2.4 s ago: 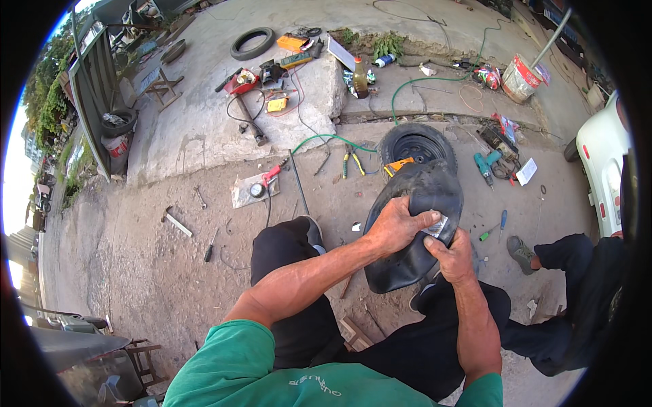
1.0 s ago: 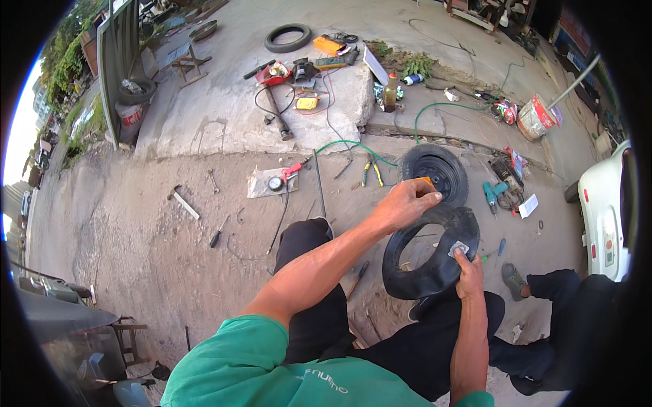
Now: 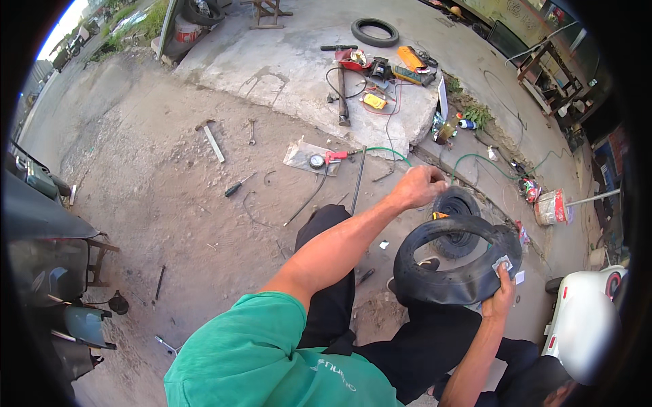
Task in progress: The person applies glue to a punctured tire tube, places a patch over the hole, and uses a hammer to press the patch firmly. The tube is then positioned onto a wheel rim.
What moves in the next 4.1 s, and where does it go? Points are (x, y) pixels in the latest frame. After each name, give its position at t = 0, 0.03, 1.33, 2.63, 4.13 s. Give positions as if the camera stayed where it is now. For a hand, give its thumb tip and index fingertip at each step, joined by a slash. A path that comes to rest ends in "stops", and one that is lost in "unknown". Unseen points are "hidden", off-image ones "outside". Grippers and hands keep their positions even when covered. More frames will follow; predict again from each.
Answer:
black rubber inner tube with patch: (456, 265) (454, 265) (407, 234) (406, 230) (433, 254)
claw hammer with pale handle: (213, 141) (213, 141) (213, 141) (254, 191) (423, 229)
left hand: (446, 189)/(440, 185) (441, 187)/(435, 183) (230, 173)/(223, 171) (259, 217)/(247, 211) (400, 233)/(402, 219)
right hand: (502, 266)/(502, 255) (499, 264)/(499, 254) (454, 234)/(451, 231) (447, 242)/(442, 236) (441, 232)/(437, 226)

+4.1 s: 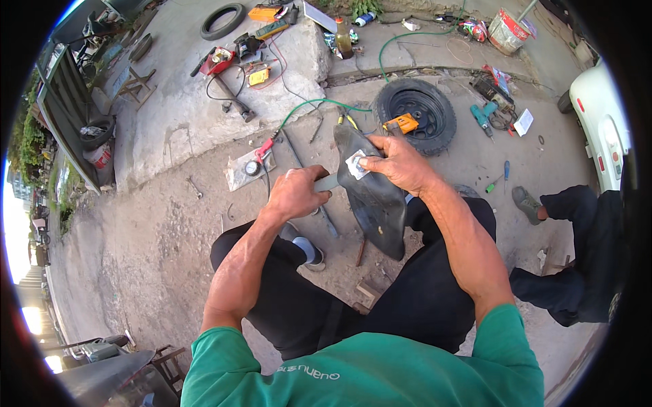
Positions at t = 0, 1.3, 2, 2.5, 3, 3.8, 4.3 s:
black rubber inner tube with patch: (372, 193) (340, 174) (333, 223) (337, 198) (360, 150) (359, 146) (348, 154)
claw hammer with pale handle: (334, 179) (376, 137) (367, 172) (369, 173) (378, 105) (358, 97) (334, 108)
left hand: (326, 195)/(322, 176) (336, 167)/(313, 177) (332, 190)/(313, 191) (332, 178)/(314, 172) (254, 138)/(252, 139) (253, 268)/(255, 269) (275, 250)/(272, 250)
right hand: (361, 165)/(356, 160) (362, 182)/(376, 138) (355, 206)/(356, 175) (358, 190)/(353, 171) (395, 116)/(391, 102) (400, 108)/(398, 98) (381, 121)/(377, 109)

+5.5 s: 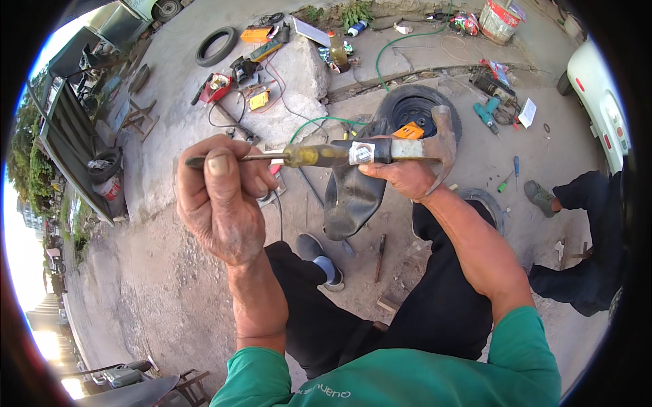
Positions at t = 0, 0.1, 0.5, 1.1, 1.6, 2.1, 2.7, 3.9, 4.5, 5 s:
black rubber inner tube with patch: (354, 188) (356, 190) (353, 198) (354, 197) (363, 204) (369, 201) (370, 201) (370, 204) (367, 204) (380, 198)
claw hammer with pale handle: (385, 151) (385, 150) (384, 155) (383, 158) (393, 165) (398, 164) (399, 163) (402, 169) (398, 165) (403, 159)
yellow and grey handled screwdriver: (285, 156) (306, 143) (311, 125) (281, 150) (263, 184) (289, 139) (260, 158) (261, 195) (288, 147) (335, 159)
left hand: (216, 152)/(237, 144) (254, 130)/(270, 129) (307, 113)/(309, 113) (235, 160)/(243, 142) (279, 168)/(275, 138) (292, 133)/(295, 118) (267, 150)/(274, 123) (299, 164)/(300, 139) (275, 128)/(287, 122) (364, 150)/(350, 161)
right hand: (362, 169)/(359, 150) (361, 171)/(360, 154) (355, 175)/(354, 162) (360, 180)/(358, 164) (363, 186)/(367, 165) (373, 183)/(371, 161) (375, 184)/(375, 162) (371, 188)/(374, 169) (379, 184)/(379, 169) (390, 174)/(389, 156)

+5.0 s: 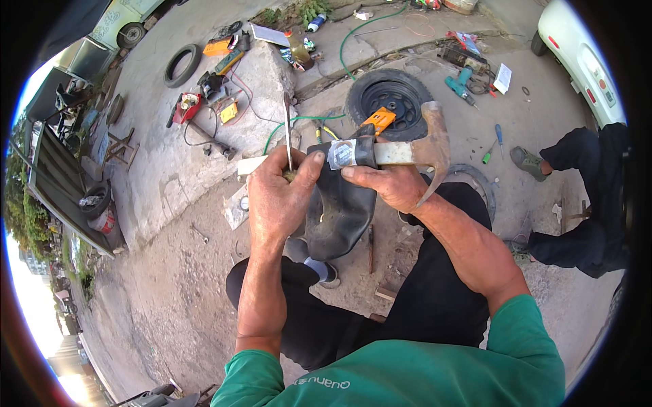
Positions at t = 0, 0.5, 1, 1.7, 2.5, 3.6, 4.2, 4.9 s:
claw hammer with pale handle: (359, 156) (360, 146) (363, 151) (367, 155) (372, 166) (370, 170) (364, 171) (372, 165)
yellow and grey handled screwdriver: (290, 168) (317, 182) (309, 182) (236, 180) (229, 225) (222, 202) (208, 204) (257, 169)
left hand: (314, 155)/(304, 168) (332, 163)/(319, 171) (324, 156)/(308, 169) (194, 179)/(223, 152) (202, 201)/(260, 171) (193, 193)/(231, 166) (189, 184)/(229, 158) (244, 146)/(275, 158)
right hand: (347, 174)/(344, 154) (355, 165)/(350, 138) (353, 175)/(350, 150) (348, 175)/(348, 162) (344, 184)/(349, 163) (348, 185)/(349, 165) (348, 186)/(347, 164) (350, 188)/(353, 168)

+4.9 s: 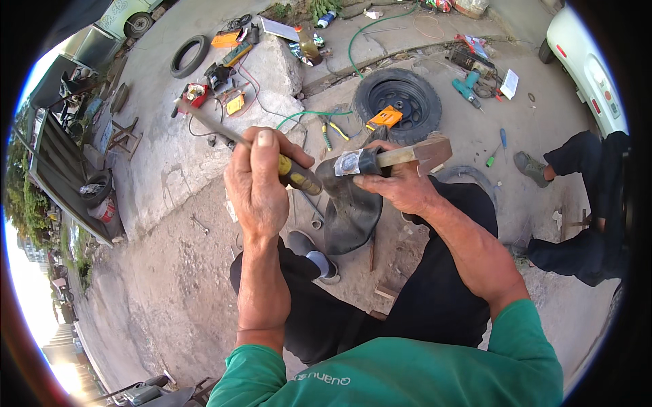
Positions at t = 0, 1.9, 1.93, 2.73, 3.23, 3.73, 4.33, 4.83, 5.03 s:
claw hammer with pale handle: (379, 160) (379, 150) (377, 151) (377, 159) (376, 167) (369, 181) (370, 180) (375, 180) (376, 178)
yellow and grey handled screwdriver: (267, 157) (269, 192) (303, 165) (233, 196) (266, 168) (298, 153) (295, 152) (237, 181) (285, 156)
left hand: (256, 132)/(286, 147) (269, 162)/(300, 153) (295, 150)/(319, 148) (214, 180)/(254, 157) (238, 158)/(274, 148) (274, 137)/(298, 146) (271, 134)/(298, 141) (220, 161)/(266, 150) (265, 137)/(299, 139)
right hand: (356, 182)/(360, 162) (357, 169)/(356, 163) (357, 169)/(356, 163) (356, 177)/(358, 163) (362, 184)/(356, 160) (362, 192)/(351, 172) stops

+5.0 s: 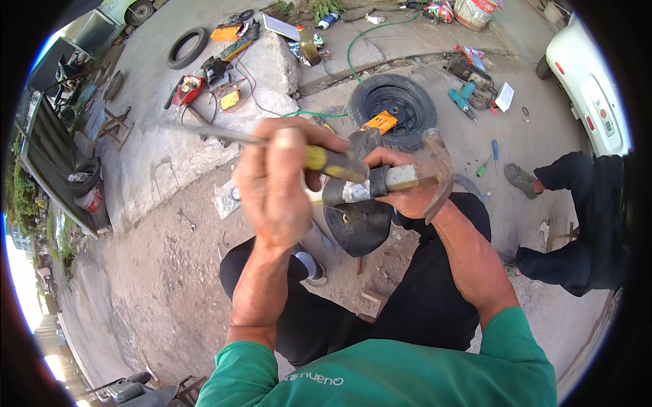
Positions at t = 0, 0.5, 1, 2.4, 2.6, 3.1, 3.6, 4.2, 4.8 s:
black rubber inner tube with patch: (358, 203) (355, 208) (357, 203) (357, 200) (356, 198) (352, 204) (370, 188) (385, 193) (320, 178)
claw hammer with pale handle: (375, 182) (368, 179) (382, 168) (383, 153) (385, 150) (378, 148) (366, 170) (363, 174) (362, 142)
yellow and grey handled screwdriver: (295, 154) (308, 153) (240, 196) (260, 206) (313, 166) (323, 168) (290, 171) (332, 191) (279, 184)
left hand: (277, 132)/(309, 137) (281, 135)/(310, 143) (242, 160)/(281, 150) (251, 179)/(295, 170) (303, 160)/(327, 156) (308, 164)/(334, 159) (306, 139)/(306, 162) (340, 158)/(357, 157) (270, 149)/(285, 142)
right hand: (365, 196)/(360, 173) (366, 192)/(361, 167) (366, 183)/(363, 159) (372, 168)/(372, 159) (368, 162)/(365, 155) (369, 161)/(363, 148) (389, 174)/(373, 154) (389, 168)/(353, 143) (374, 132)/(342, 123)

